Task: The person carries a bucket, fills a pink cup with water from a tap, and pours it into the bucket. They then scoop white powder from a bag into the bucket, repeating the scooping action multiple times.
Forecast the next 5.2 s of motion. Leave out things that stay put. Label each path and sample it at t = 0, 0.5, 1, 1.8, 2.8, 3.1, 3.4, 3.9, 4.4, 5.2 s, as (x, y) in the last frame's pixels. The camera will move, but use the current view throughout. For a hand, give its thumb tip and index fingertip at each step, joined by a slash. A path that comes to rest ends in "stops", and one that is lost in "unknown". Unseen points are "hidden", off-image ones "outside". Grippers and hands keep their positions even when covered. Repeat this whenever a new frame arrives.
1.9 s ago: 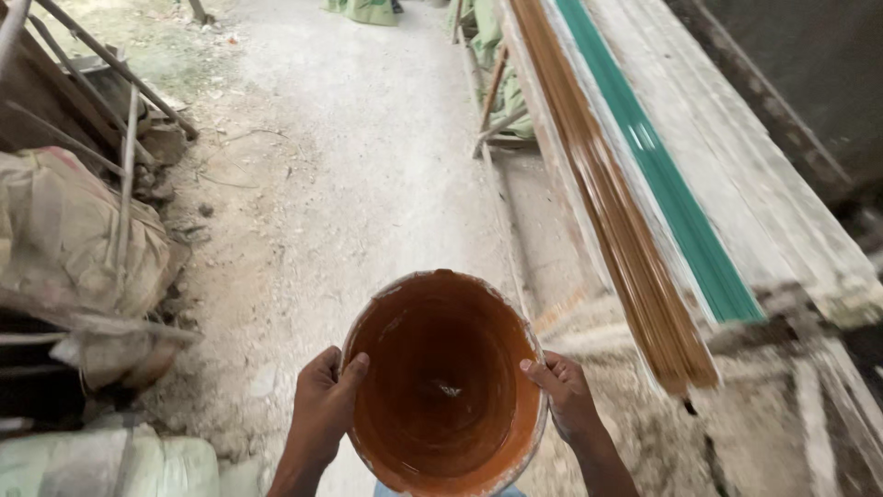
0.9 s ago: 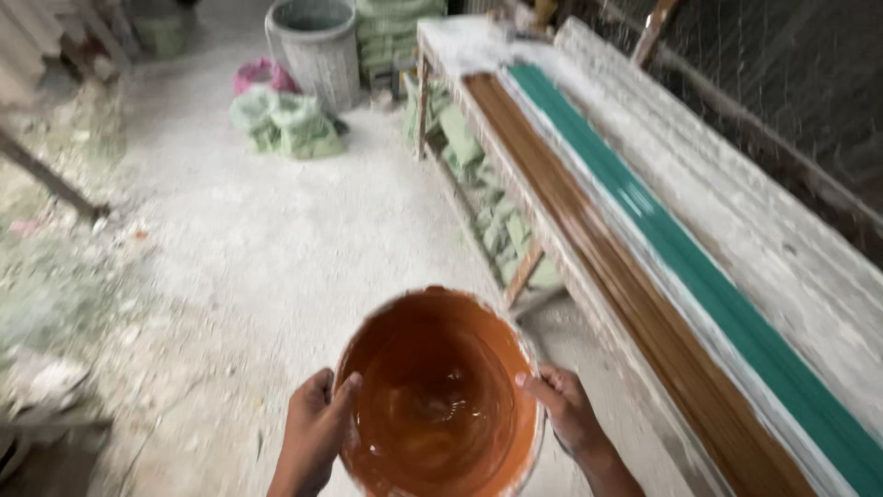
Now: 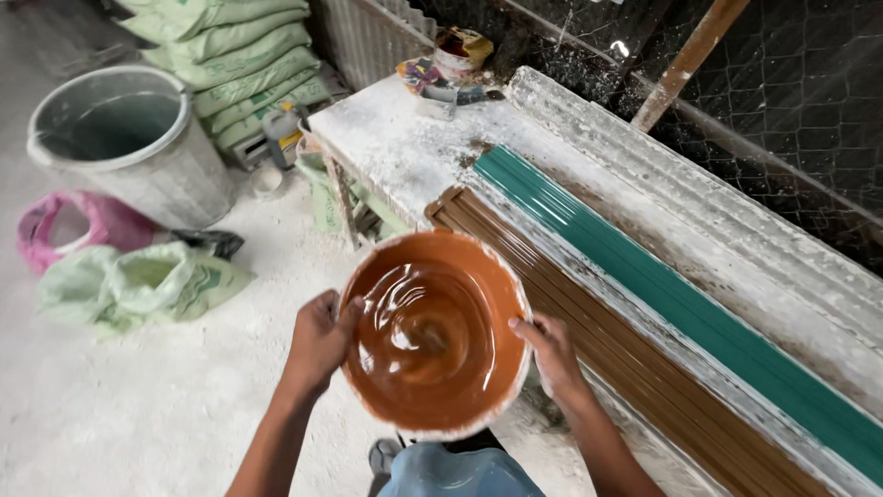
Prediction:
orange plastic bucket: (435, 334) (420, 158) (433, 148) (430, 136) hidden hidden hidden (427, 134) stops
open green bag of white powder: (172, 283) (172, 283) (172, 283) (172, 283) (172, 283) (178, 297) (184, 292) (198, 167) (325, 56) (364, 89)
left hand: (362, 300)/(355, 322) (385, 146)/(374, 162) (417, 147)/(403, 159) (420, 145)/(415, 164) (129, 286)/(106, 290) (147, 286)/(133, 298) (136, 292)/(138, 293) (114, 161)/(127, 162) (244, 36)/(251, 34) (301, 71)/(325, 81)
right hand: (515, 324)/(516, 323) (485, 201)/(482, 207) (502, 214)/(498, 221) (514, 244)/(509, 242) (207, 273)/(229, 270) (204, 288)/(220, 288) (230, 270)/(240, 265) (287, 140)/(324, 138) (411, 19)/(424, 10) (420, 84)/(429, 92)

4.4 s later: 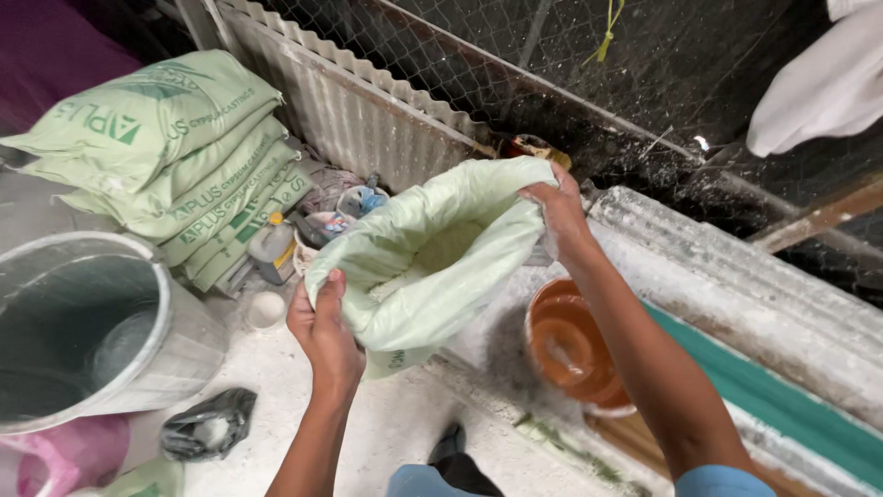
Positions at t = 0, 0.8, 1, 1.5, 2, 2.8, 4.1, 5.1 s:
open green bag of white powder: (430, 260) (457, 262) (451, 260) (462, 289) (444, 277) (456, 296) (470, 285) (477, 286)
left hand: (333, 277)/(337, 267) (395, 280)/(413, 271) (375, 284)/(406, 273) (358, 309)/(390, 301) (385, 295)/(388, 295) (401, 300)/(382, 301) (406, 250)/(416, 268) (430, 257)/(438, 266)
right hand: (528, 186)/(531, 164) (516, 236)/(520, 238) (502, 224)/(495, 231) (545, 249)/(533, 232) (474, 227)/(486, 242) (506, 254)/(531, 240) (478, 339)/(486, 339) (443, 328)/(440, 347)

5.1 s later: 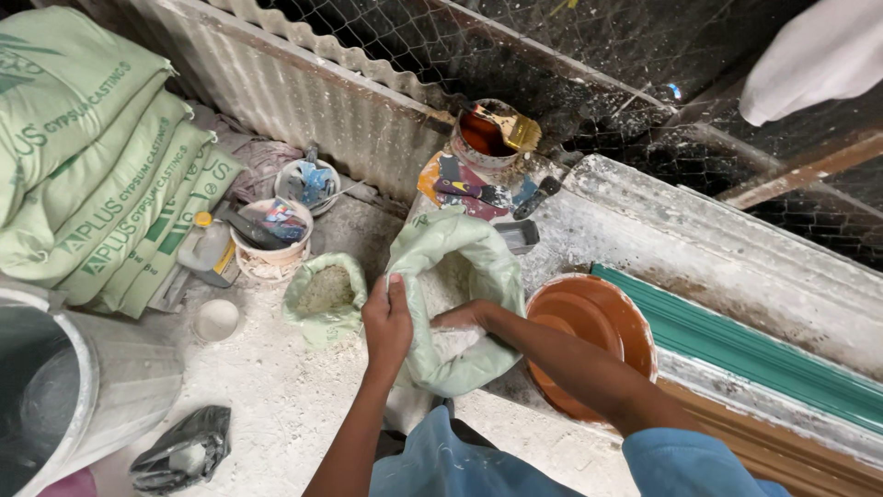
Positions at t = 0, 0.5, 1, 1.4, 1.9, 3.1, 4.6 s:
open green bag of white powder: (454, 301) (443, 305) (443, 305) (438, 306) (436, 307) (440, 307) (443, 312)
left hand: (396, 277)/(405, 281) (381, 289)/(390, 286) (384, 295)/(390, 296) (387, 309)/(372, 291) (397, 315)/(364, 296) (400, 315)/(402, 307) (403, 313)/(401, 308)
right hand: (418, 332)/(416, 348) (435, 287)/(413, 299) (514, 283)/(503, 286) (594, 308)/(565, 309) (588, 311)/(576, 310) (421, 283)/(420, 273) (432, 298)/(419, 305)

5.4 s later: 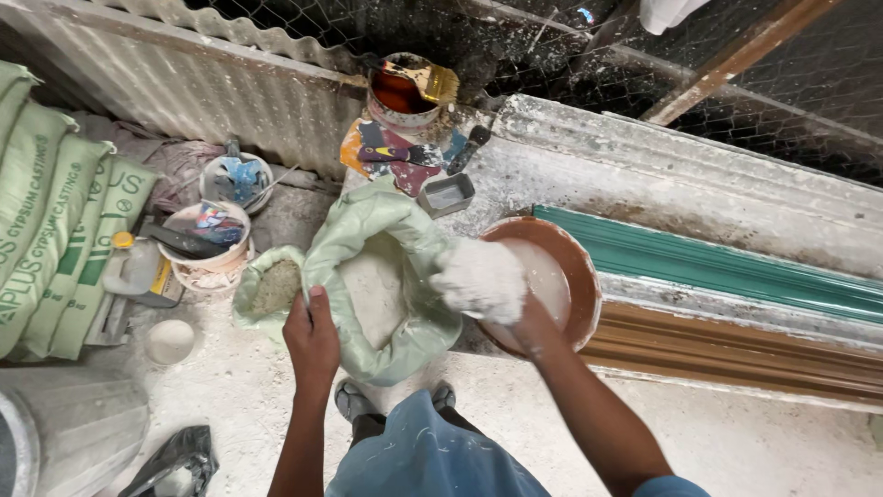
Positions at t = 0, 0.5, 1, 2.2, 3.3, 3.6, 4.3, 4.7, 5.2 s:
open green bag of white powder: (379, 283) (381, 283) (385, 283) (397, 276) (397, 279) (395, 281) (399, 284) (392, 284) (386, 278)
left hand: (318, 289)/(328, 292) (318, 289)/(328, 289) (344, 291)/(345, 290) (347, 271)/(362, 278) (331, 272)/(345, 269) (330, 273)/(343, 268) (351, 284)/(358, 278) (339, 282)/(351, 279) (339, 267)/(350, 269)
right hand: (434, 285)/(435, 283) (554, 262)/(543, 267) (379, 279)/(368, 266) (370, 315)/(366, 319) (531, 250)/(507, 242) (547, 260)/(537, 254) (378, 279)/(388, 272) (368, 315)/(374, 313) (350, 276)/(350, 265)

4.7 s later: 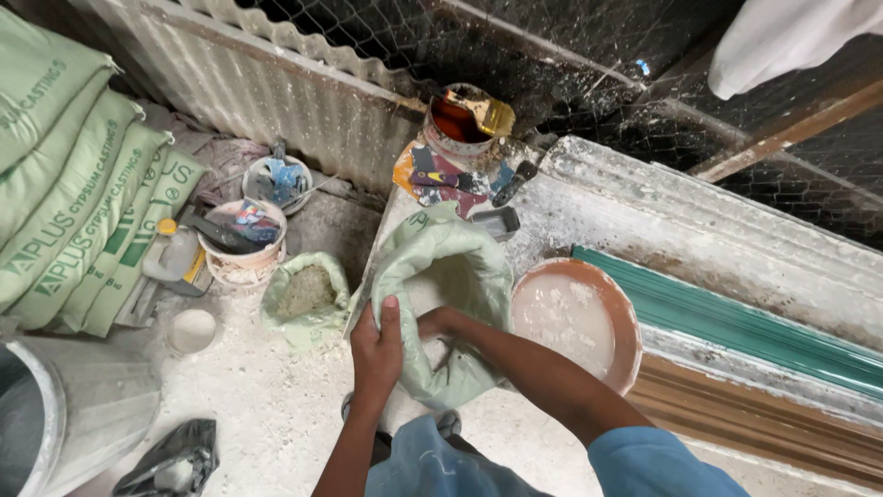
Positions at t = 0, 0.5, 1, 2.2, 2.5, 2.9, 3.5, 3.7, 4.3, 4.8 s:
left hand: (390, 302)/(397, 298) (391, 286)/(397, 288) (393, 286)/(396, 280) (376, 293)/(381, 289) (381, 295)/(382, 289) (390, 301)/(394, 302) (397, 295)/(399, 293) (397, 293)/(400, 295) (412, 288)/(414, 289) (397, 302)/(400, 301)
right hand: (398, 333)/(402, 331) (385, 291)/(385, 280) (412, 333)/(402, 346) (588, 300)/(573, 304) (574, 304)/(570, 297) (423, 312)/(419, 297) (400, 276)/(405, 261) (387, 299)/(390, 274) (426, 359)/(417, 359) (454, 292)/(429, 297)

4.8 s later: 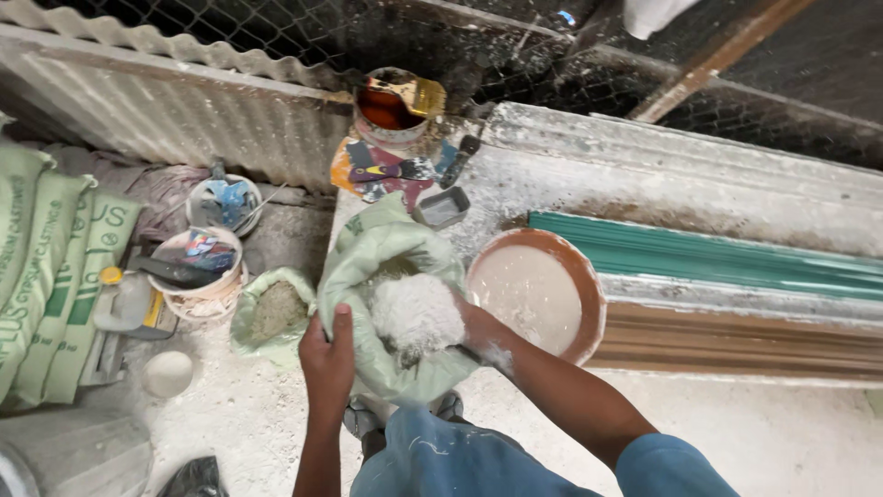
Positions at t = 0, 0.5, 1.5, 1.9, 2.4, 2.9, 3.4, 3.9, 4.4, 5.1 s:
left hand: (343, 308)/(350, 305) (339, 306)/(342, 299) (332, 294)/(344, 291) (342, 297)/(345, 287) (345, 306)/(350, 302) (332, 302)/(337, 291) (350, 279)/(356, 280) (341, 289)/(347, 291) (338, 288)/(344, 286) (342, 296)/(346, 292)
right hand: (406, 283)/(382, 294) (561, 267)/(544, 270) (379, 234)/(382, 216) (384, 223)/(389, 205) (371, 323)/(368, 306) (351, 250)/(356, 243) (378, 334)/(371, 342) (392, 280)/(368, 293) (546, 260)/(512, 261) (533, 268)/(532, 263)

